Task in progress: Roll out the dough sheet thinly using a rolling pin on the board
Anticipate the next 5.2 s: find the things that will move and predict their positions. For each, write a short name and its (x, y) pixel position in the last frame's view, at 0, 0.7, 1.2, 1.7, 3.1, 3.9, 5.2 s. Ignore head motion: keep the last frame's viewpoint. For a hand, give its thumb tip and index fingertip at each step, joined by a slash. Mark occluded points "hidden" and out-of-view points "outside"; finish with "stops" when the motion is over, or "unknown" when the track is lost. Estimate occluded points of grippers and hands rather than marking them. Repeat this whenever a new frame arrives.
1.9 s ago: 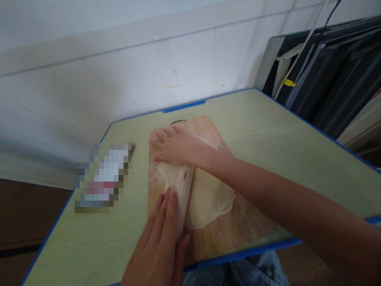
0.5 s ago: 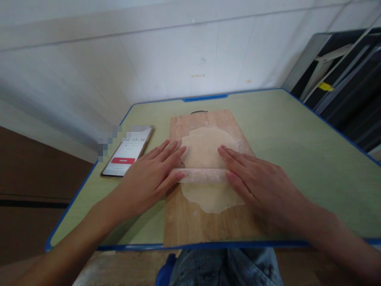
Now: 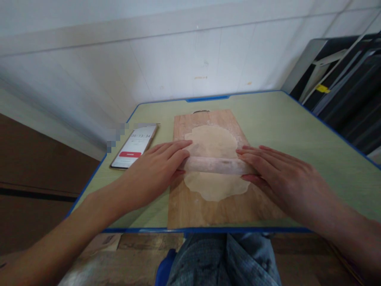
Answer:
wooden rolling pin: (214, 165) (216, 165) (220, 173) (220, 181) (221, 184) (219, 195) (218, 184)
left hand: (181, 166)/(189, 157) (202, 139)/(202, 136) (204, 154)/(203, 139) (202, 168)/(204, 150) (201, 178)/(203, 158) (201, 215)/(202, 178) (203, 187)/(189, 159)
right hand: (245, 174)/(237, 164) (244, 160)/(233, 141) (244, 183)/(233, 155) (240, 205)/(234, 166) (237, 208)/(237, 166) (245, 233)/(241, 184) (239, 196)/(236, 162)

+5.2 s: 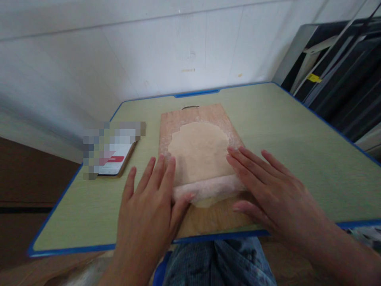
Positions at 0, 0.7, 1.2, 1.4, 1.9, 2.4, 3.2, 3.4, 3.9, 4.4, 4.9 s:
wooden rolling pin: (208, 188) (212, 204) (206, 184) (203, 197) (194, 162) (196, 164) (194, 164) (202, 165) (192, 159) (203, 165) (189, 161)
left hand: (191, 194)/(176, 162) (188, 225)/(180, 184) (182, 186)/(174, 161) (178, 215)/(173, 181) (182, 178)/(173, 155) (187, 189)/(177, 162) (187, 191)/(178, 162) (193, 193)/(185, 162) (186, 186)/(175, 162) (198, 196)/(185, 163) (173, 185)/(175, 159)
right hand: (231, 202)/(228, 162) (247, 211)/(234, 180) (226, 196)/(227, 160) (232, 238)/(231, 182) (192, 129)/(190, 117) (194, 135)/(191, 122) (190, 127)/(190, 116) (211, 138)/(204, 123) (188, 126)/(185, 110) (205, 134)/(200, 121) (185, 127)/(185, 117)

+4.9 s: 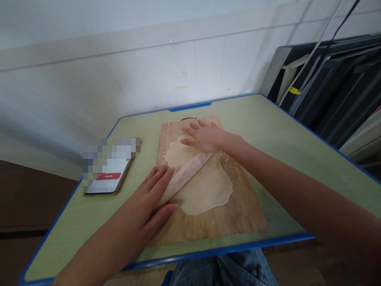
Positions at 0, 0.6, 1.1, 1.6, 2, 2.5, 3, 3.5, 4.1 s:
wooden rolling pin: (185, 174) (187, 185) (202, 185) (201, 187) (188, 189) (205, 189) (205, 192) (202, 189) (197, 191)
left hand: (170, 201)/(172, 173) (179, 220)/(178, 180) (195, 245)/(191, 197) (198, 245)/(194, 197) (181, 227)/(179, 184) (201, 246)/(200, 201) (206, 251)/(208, 204) (202, 256)/(205, 201) (200, 251)/(207, 202)
right hand: (180, 141)/(180, 131) (184, 148)/(179, 139) (194, 151)/(191, 136) (193, 154)/(188, 140) (172, 148)/(174, 135) (194, 156)/(188, 139) (195, 159)/(187, 143) (179, 157)/(176, 141) (174, 156)/(172, 141)

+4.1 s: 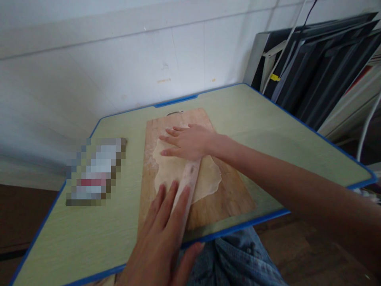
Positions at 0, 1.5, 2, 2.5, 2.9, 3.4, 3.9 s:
wooden rolling pin: (187, 184) (197, 188) (195, 186) (207, 182) (209, 185) (202, 187) (212, 185)
right hand: (161, 153)/(158, 138) (169, 156)/(164, 141) (159, 161)/(155, 144) (178, 158)/(173, 146) (181, 159)/(172, 149) (161, 164)/(154, 150) (178, 158)/(163, 151)

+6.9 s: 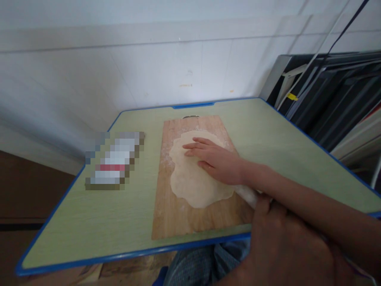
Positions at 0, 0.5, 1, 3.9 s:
wooden rolling pin: (243, 191) (230, 189) (213, 182) (193, 183)
left hand: (367, 247)/(344, 215) (234, 262)/(242, 240) (170, 197)/(185, 182) (179, 146)/(183, 139)
right hand: (199, 162)/(184, 158) (213, 158)/(205, 151) (250, 182)/(237, 169) unknown

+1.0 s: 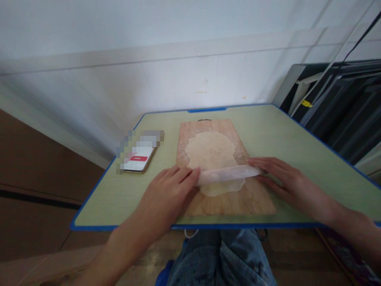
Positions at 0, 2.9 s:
wooden rolling pin: (223, 174) (205, 176)
left hand: (186, 183)/(199, 172) (194, 142)/(197, 138)

